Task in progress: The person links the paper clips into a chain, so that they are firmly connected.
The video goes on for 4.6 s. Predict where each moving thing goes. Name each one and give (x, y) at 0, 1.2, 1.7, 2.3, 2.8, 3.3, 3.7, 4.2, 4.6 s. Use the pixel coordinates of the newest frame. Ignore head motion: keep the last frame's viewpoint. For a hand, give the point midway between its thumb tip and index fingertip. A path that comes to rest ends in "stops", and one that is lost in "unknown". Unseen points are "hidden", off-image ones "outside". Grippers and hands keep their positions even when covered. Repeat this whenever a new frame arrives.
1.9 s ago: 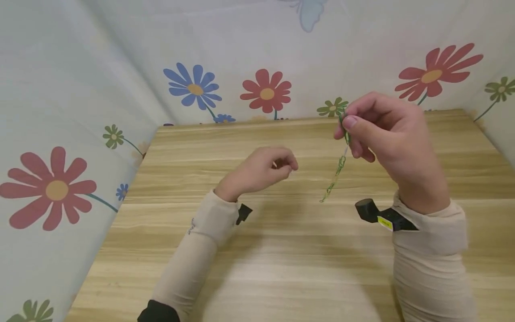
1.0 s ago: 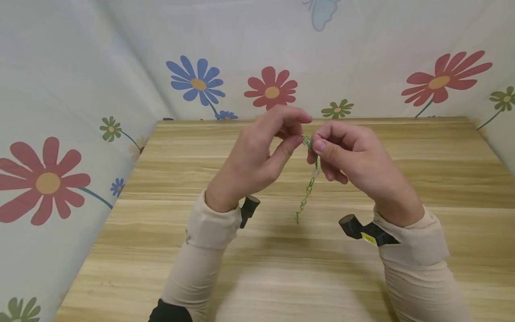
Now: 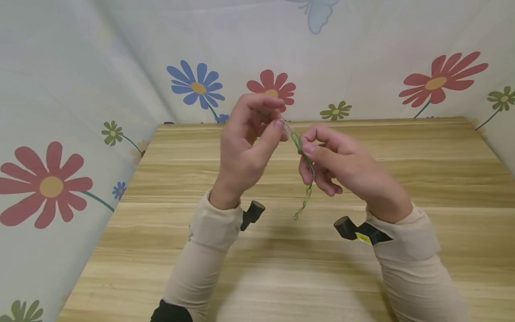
colored paper clip chain: (311, 169) (270, 134) (262, 129) (253, 123) (248, 115) (253, 122) (260, 144) (275, 151) (263, 138)
left hand: (274, 115) (171, 85) (143, 86) (135, 88) (125, 90) (129, 91) (159, 88) (192, 90) (164, 86)
right hand: (298, 154) (311, 170) (316, 162) (325, 154) (335, 138) (344, 131) (343, 128) (343, 127) (330, 152)

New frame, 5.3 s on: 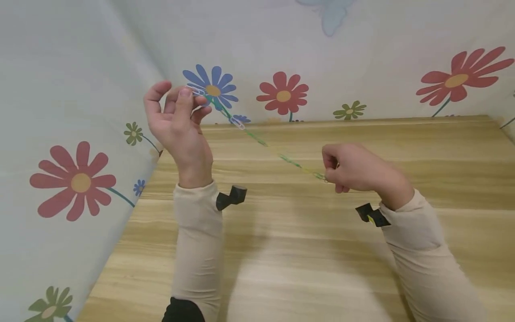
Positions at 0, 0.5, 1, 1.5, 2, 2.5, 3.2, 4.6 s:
colored paper clip chain: (266, 146) (243, 151) (238, 147) (238, 143) (244, 135) (261, 126) (324, 124) (322, 185)
left hand: (176, 88) (145, 97) (139, 100) (134, 101) (136, 104) (160, 96) (249, 103) (299, 119)
right hand: (326, 172) (301, 191) (294, 192) (300, 184) (317, 161) (342, 133) (412, 97) (312, 137)

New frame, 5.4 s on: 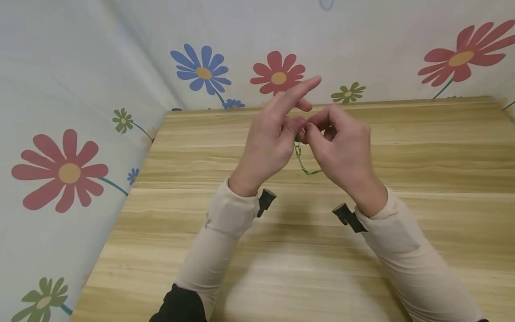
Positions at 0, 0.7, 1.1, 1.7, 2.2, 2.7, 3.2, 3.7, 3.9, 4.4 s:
colored paper clip chain: (309, 173) (304, 156) (313, 152) (313, 155) (305, 115) (306, 137) (308, 155) (305, 166) (303, 168) (302, 171)
left hand: (303, 101) (284, 102) (288, 110) (289, 130) (254, 114) (270, 135) (278, 154) (279, 164) (276, 166) (274, 167)
right hand: (304, 127) (321, 125) (338, 110) (331, 111) (342, 106) (330, 133) (327, 150) (324, 161) stops

